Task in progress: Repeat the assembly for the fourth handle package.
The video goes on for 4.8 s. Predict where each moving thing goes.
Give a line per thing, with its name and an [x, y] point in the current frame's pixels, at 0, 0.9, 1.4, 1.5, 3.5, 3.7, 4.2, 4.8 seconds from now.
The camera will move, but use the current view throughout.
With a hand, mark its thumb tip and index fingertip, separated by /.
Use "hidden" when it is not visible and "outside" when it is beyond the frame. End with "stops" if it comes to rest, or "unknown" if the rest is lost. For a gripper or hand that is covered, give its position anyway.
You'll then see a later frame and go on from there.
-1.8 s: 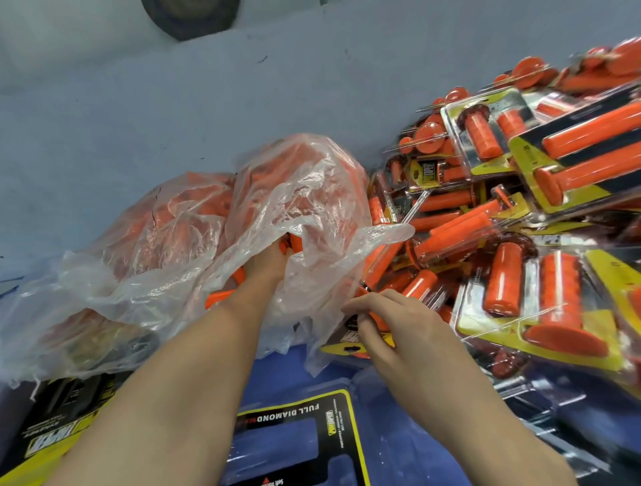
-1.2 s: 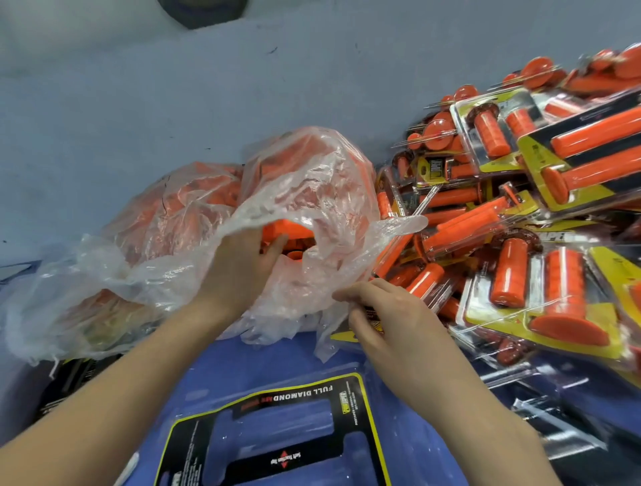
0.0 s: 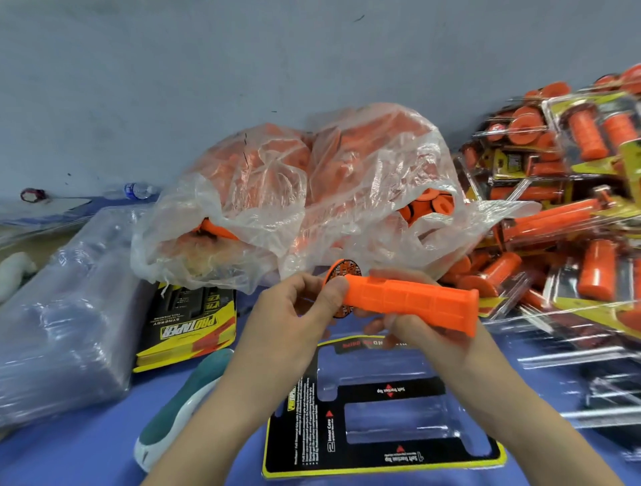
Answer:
orange handlebar grip: [403, 300] [375, 351] [375, 365] stops
orange handlebar grip: hidden hidden hidden hidden hidden hidden [179, 237] [312, 303]
left hand: [344, 278]/[343, 297] [335, 319]/[325, 363] [334, 337]/[319, 366] [341, 339]/[321, 354] unknown
right hand: [385, 318]/[369, 280] [436, 326]/[415, 305] [431, 330]/[410, 310] [432, 329]/[410, 308] [414, 276]/[392, 271] [410, 278]/[391, 272] [399, 277]/[377, 268] [365, 292]/[347, 280]

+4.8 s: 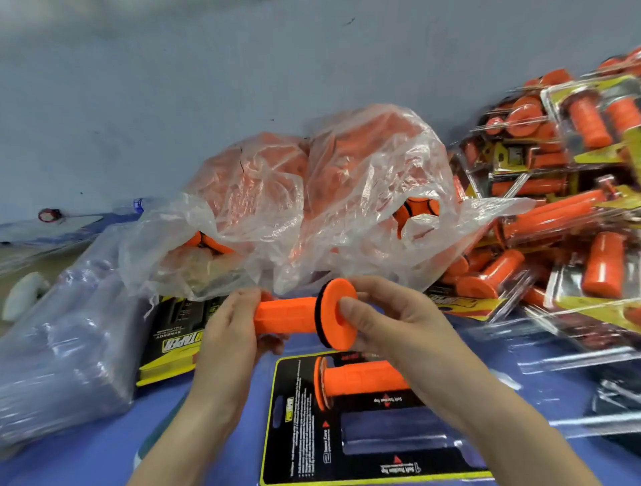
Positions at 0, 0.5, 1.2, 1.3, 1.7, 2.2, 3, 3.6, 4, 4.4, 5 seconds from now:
orange handlebar grip: [363, 379] [363, 379] [363, 379] [363, 379] [363, 379] [363, 379] [354, 360] [347, 364] [375, 361] [357, 379] [339, 378]
orange handlebar grip: [302, 315] [346, 344] [408, 416] [411, 420] [400, 423] [400, 423] [383, 403] [387, 401] [415, 397] [413, 394] [382, 356]
clear blister pack with black and yellow card: [371, 416] [371, 416] [371, 416] [371, 416] [371, 416] [366, 393] [355, 372] [341, 377] [381, 377] [382, 399] [382, 389]
left hand: [254, 288]/[276, 303] [335, 372]/[325, 331] [404, 450]/[386, 409] [408, 454]/[390, 415] [325, 368]/[323, 358] [234, 371]/[247, 367] [361, 444]/[366, 450] [366, 419]/[356, 436] [288, 429]/[271, 444] [297, 457]/[304, 474] [302, 458]/[292, 479]
right hand: [344, 306]/[328, 293] [401, 343]/[381, 316] [614, 334]/[606, 313] [640, 366]/[639, 352] outside [503, 463]/[472, 432] [449, 444]/[444, 447] [429, 431]/[438, 437] [482, 422]/[485, 420] [430, 433]/[417, 439] [435, 460]/[389, 460]

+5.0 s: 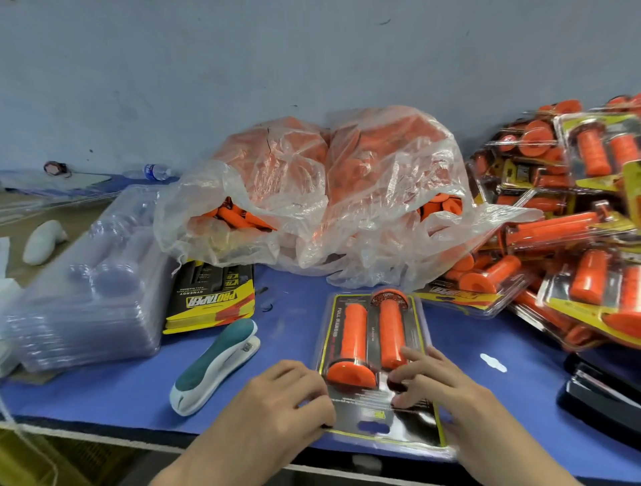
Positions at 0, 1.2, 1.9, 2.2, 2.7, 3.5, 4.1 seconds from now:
orange handlebar grip: [353, 344] [401, 360] [419, 374] [419, 369] [417, 370] [394, 345] [380, 327]
orange handlebar grip: [392, 330] [384, 326] [370, 361] [365, 364] [364, 370] [389, 387] [394, 364]
clear blister pack with black and yellow card: [378, 366] [407, 352] [404, 376] [399, 369] [397, 376] [381, 365] [371, 344]
left hand: [324, 400]/[316, 415] [349, 359]/[351, 371] [339, 393]/[339, 401] [347, 400]/[321, 391] [332, 390]/[316, 399] [365, 392]/[378, 400] [351, 368]/[339, 376]
right hand: [433, 417]/[397, 410] [481, 394]/[483, 398] [387, 423]/[392, 416] [361, 425]/[371, 425] [388, 430]/[391, 442] [451, 409]/[456, 421] [433, 397]/[431, 401]

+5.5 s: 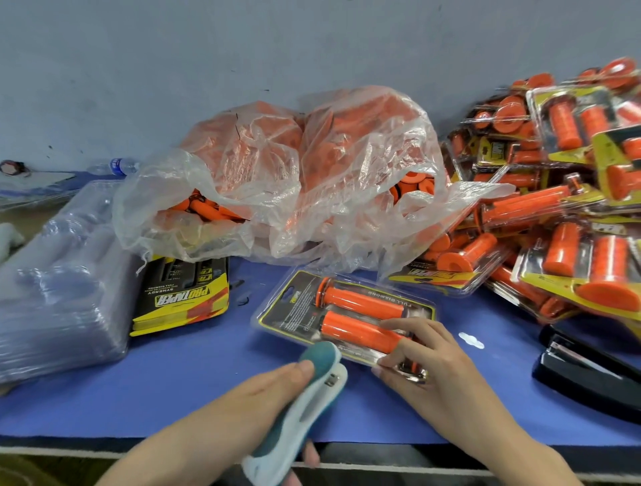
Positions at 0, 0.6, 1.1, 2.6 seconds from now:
orange handlebar grip: [360, 303] [359, 305] [362, 303] [324, 271]
orange handlebar grip: [365, 335] [368, 338] [341, 330] [389, 290]
clear blister pack with black and yellow card: [346, 321] [346, 324] [349, 322] [346, 236]
teal and white stapler: [298, 411] [342, 394] [344, 397] [189, 345]
left hand: [317, 359]/[330, 403] [368, 341]/[373, 395] [365, 341]/[368, 402] [293, 288]/[302, 265]
right hand: [376, 370]/[391, 372] [378, 377]/[394, 374] [365, 391]/[357, 340] [439, 277]/[423, 285]

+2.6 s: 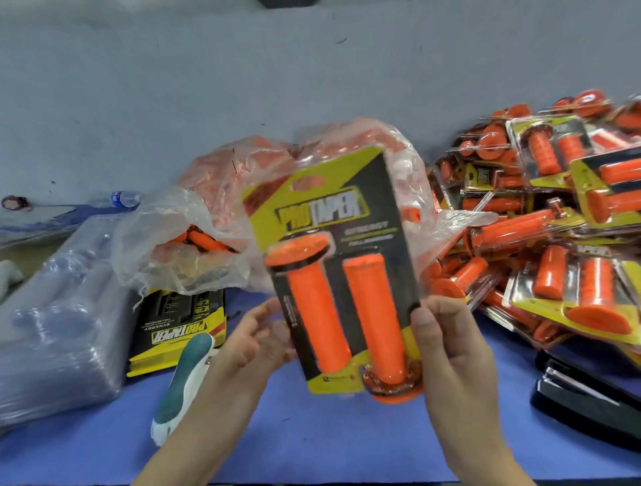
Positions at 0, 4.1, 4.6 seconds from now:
orange handlebar grip: [316, 306] [306, 365] [303, 364]
orange handlebar grip: [379, 323] [314, 330] [311, 332]
clear blister pack with black and yellow card: [335, 271] [324, 359] [320, 360]
right hand: [424, 310]/[411, 317] [366, 451]/[348, 388] [358, 441]/[345, 378]

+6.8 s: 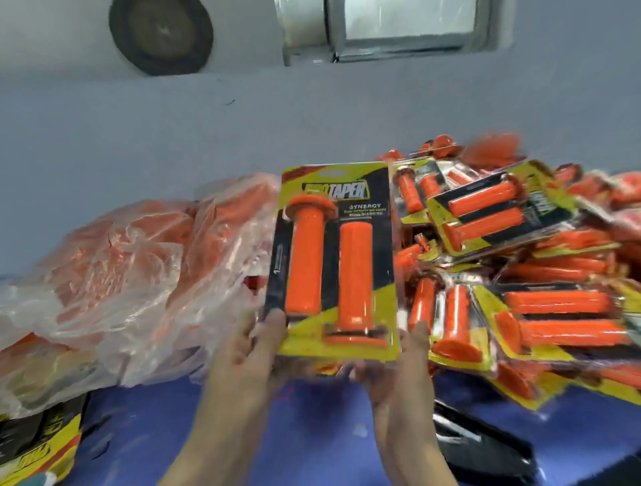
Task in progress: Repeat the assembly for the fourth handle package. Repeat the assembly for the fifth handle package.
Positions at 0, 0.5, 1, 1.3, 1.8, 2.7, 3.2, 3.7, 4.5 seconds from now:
empty clear plastic clamshell: hidden hidden hidden outside outside outside outside outside [1, 372]
left hand: [294, 301]/[299, 305] [393, 178]/[407, 196] outside/[22, 353] outside outside outside outside unknown
right hand: [418, 315]/[366, 322] [370, 311]/[352, 337] [207, 401]/[220, 420] [109, 459]/[141, 469] [111, 465]/[139, 484] [110, 473]/outside [115, 472]/outside [154, 397]/[150, 366] [201, 344]/[184, 321]

